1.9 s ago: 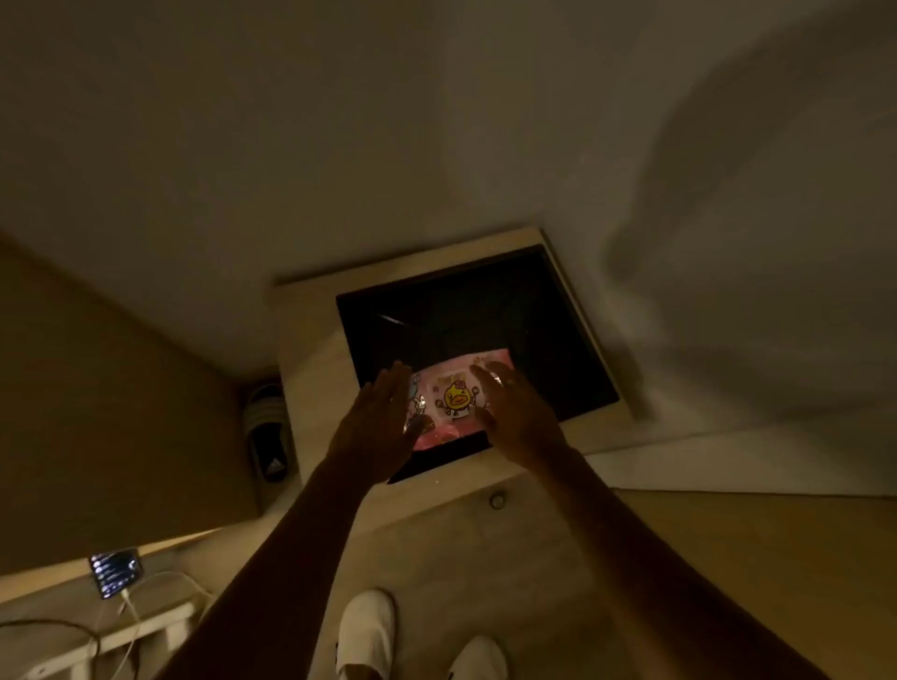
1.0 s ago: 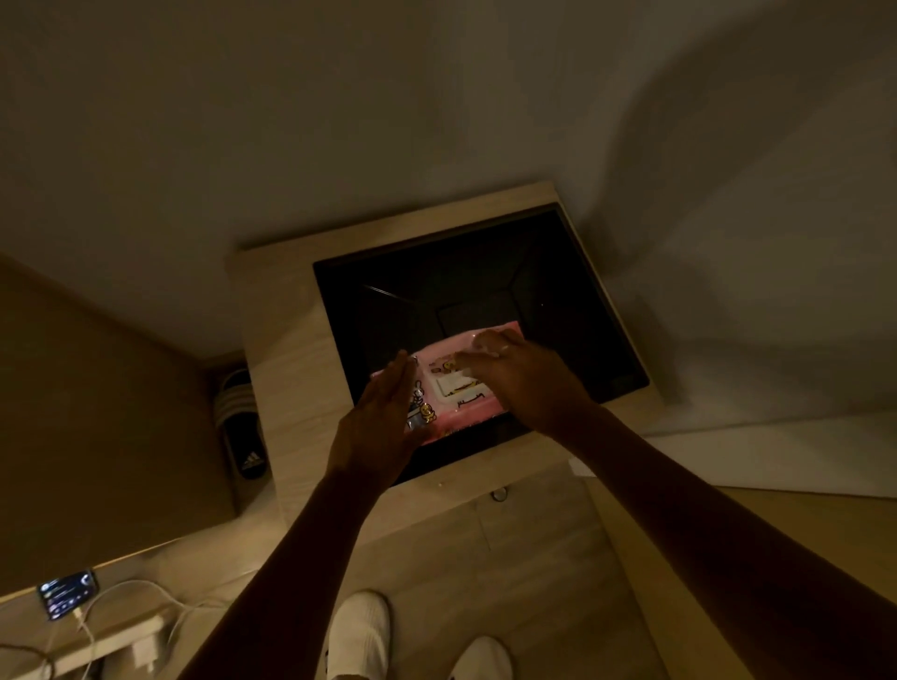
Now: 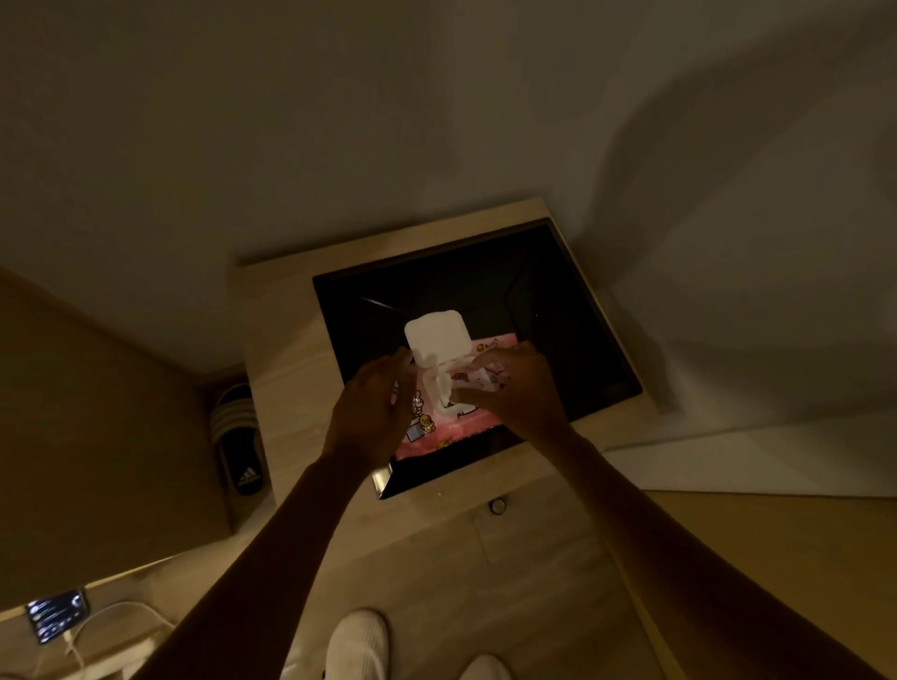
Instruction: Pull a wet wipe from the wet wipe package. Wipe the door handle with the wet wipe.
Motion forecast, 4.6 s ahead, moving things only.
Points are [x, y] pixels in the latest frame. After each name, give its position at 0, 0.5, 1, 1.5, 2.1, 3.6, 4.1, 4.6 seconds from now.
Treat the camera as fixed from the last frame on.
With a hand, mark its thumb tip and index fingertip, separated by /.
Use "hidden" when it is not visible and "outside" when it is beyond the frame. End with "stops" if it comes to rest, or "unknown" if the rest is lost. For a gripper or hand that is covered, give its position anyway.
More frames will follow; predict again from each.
pink wet wipe package: [455, 394] [453, 396] [456, 397] [460, 396] [471, 403] [486, 394] stops
white wet wipe: hidden [459, 391] [466, 388] [469, 380] [498, 358] hidden hidden hidden
left hand: [413, 375]/[407, 351] [437, 388]/[420, 346] [433, 403]/[421, 339] [449, 409]/[427, 346] [449, 410]/[428, 352] unknown
right hand: [449, 393]/[469, 369] [442, 406]/[472, 373] [457, 382]/[466, 388] [488, 352]/[485, 374] [535, 346]/[528, 350] unknown

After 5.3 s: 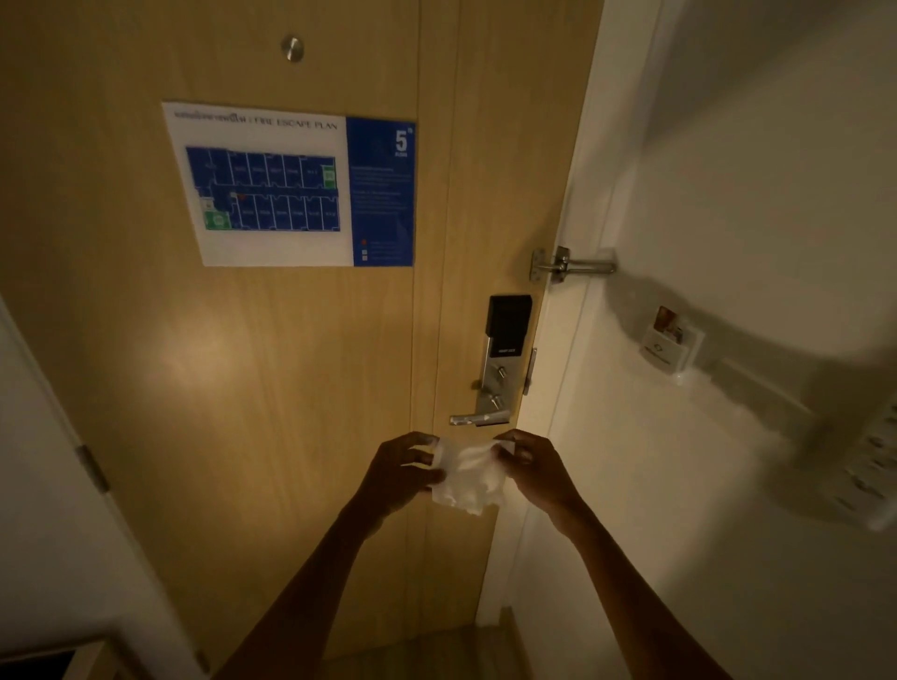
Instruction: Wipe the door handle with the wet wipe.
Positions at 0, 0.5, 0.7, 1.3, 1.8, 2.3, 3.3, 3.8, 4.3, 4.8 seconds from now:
white wet wipe: [469, 472] [492, 466] [504, 455] [521, 420] [520, 407] [502, 412] [482, 427] [487, 426] [493, 415] [492, 416]
left hand: [446, 478]/[440, 446] [478, 466]/[468, 439] [481, 463]/[475, 441] [453, 434]/[454, 430] [443, 434]/[447, 428] [448, 424]/[450, 422] [449, 425]/[453, 418] [452, 420]/[453, 417] stops
right hand: [491, 449]/[486, 447] [503, 446]/[501, 450] [514, 437]/[509, 437] [530, 412]/[527, 413] [527, 405]/[530, 402] [494, 422]/[500, 402] [481, 422]/[478, 411] [483, 419]/[485, 411] [498, 438]/[490, 413] [496, 439]/[491, 412]

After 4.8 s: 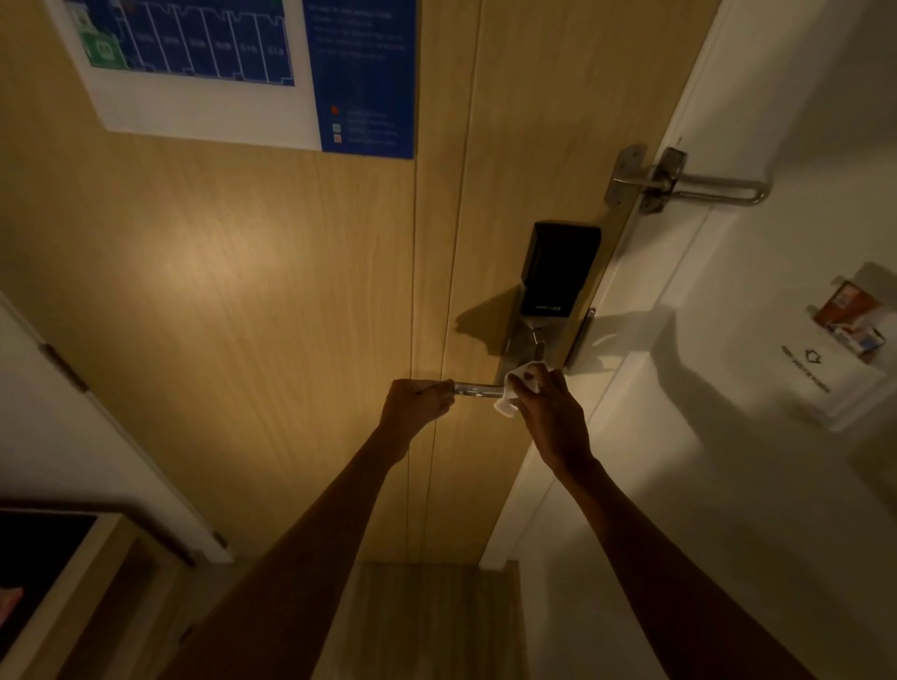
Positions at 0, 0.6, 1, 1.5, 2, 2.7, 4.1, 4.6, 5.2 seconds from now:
white wet wipe: [514, 388] [501, 401] [495, 403] [504, 402] [511, 399] [498, 402] [509, 389] [494, 391] [474, 393]
left hand: [453, 383]/[454, 388] [450, 374]/[455, 392] [451, 372]/[456, 391] [447, 373]/[453, 387] [450, 371]/[455, 386] [445, 368]/[456, 388] [430, 361]/[455, 387] [426, 354]/[454, 388] [415, 355]/[452, 391]
right hand: [514, 419]/[514, 383] [509, 419]/[510, 389] [500, 403]/[499, 383] [498, 392]/[501, 383] [498, 399]/[500, 381] [491, 395]/[491, 386] [510, 403]/[507, 389] [490, 403]/[493, 387] [472, 408]/[469, 383]

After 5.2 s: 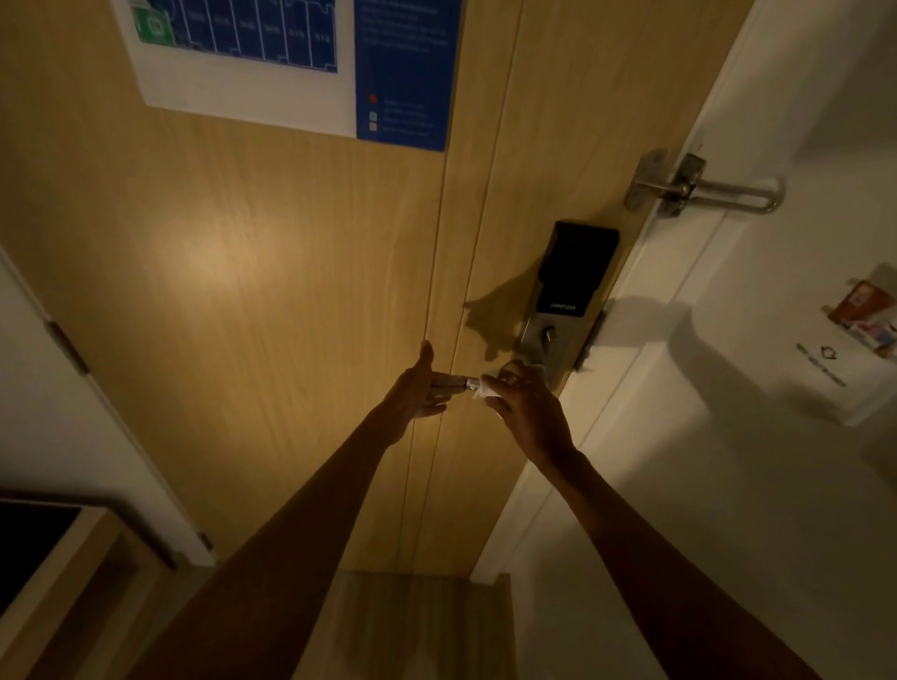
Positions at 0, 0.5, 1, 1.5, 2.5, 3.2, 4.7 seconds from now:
white wet wipe: [486, 388] [489, 389] [502, 389] [519, 403] [521, 391] [507, 390] [479, 387]
right hand: [483, 404]/[482, 379] [485, 391]/[482, 381] [500, 394]/[500, 383] [515, 398]/[512, 380] [527, 407]/[526, 386] [508, 403]/[508, 386] [487, 393]/[485, 381]

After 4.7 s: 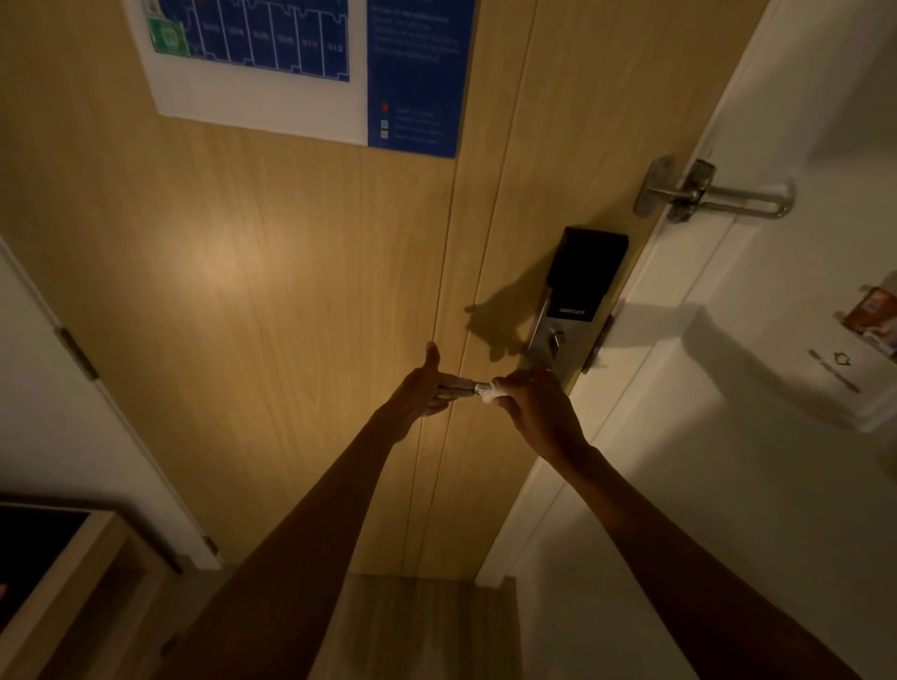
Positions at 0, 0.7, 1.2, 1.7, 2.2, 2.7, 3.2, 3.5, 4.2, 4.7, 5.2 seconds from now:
white wet wipe: [488, 391] [481, 391] [479, 389] [481, 388] [485, 397] [501, 397] [528, 390] [524, 386] [529, 398] [528, 396] [506, 400]
left hand: [434, 346]/[474, 390] [426, 340]/[471, 386] [416, 337]/[470, 385] [417, 341]/[474, 384] [419, 346]/[465, 387] [425, 343]/[468, 387] [458, 358]/[476, 384] [476, 376]/[471, 385] [471, 391]/[473, 394] [475, 389]/[471, 391] [459, 358]/[478, 388]
right hand: [495, 397]/[494, 385] [477, 387]/[480, 386] [474, 382]/[480, 379] [476, 386]/[477, 373] [500, 417]/[482, 389] [507, 419]/[488, 395] [522, 378]/[521, 367] [538, 360]/[542, 352] [537, 382]/[539, 369] [539, 411]/[535, 385] [511, 408]/[517, 391]

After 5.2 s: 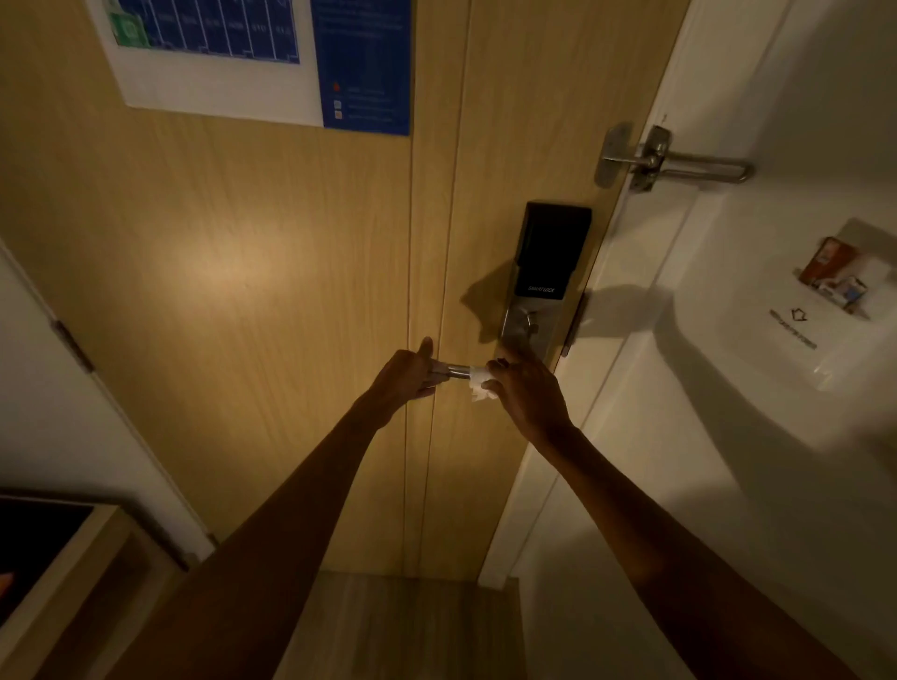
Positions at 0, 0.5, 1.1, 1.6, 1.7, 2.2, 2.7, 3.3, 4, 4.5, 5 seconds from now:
white wet wipe: [482, 383] [478, 383] [473, 385] [465, 384] [463, 384] [461, 379] [479, 386] [458, 381] [481, 367] [492, 370] [491, 370]
left hand: [429, 339]/[450, 370] [419, 334]/[450, 369] [416, 333]/[449, 371] [409, 331]/[449, 374] [406, 330]/[448, 372] [398, 328]/[447, 373] [403, 330]/[447, 371] [399, 335]/[445, 373] [440, 360]/[446, 375] [450, 375]/[443, 370] [446, 367]/[446, 370]
right hand: [487, 391]/[493, 374] [487, 393]/[486, 364] [469, 381]/[477, 371] [460, 378]/[470, 371] [459, 376]/[467, 369] [458, 358]/[472, 356] [474, 370]/[480, 364] [449, 364]/[458, 363] [483, 354]/[490, 345] [494, 353]/[501, 344] [491, 377]/[492, 360]

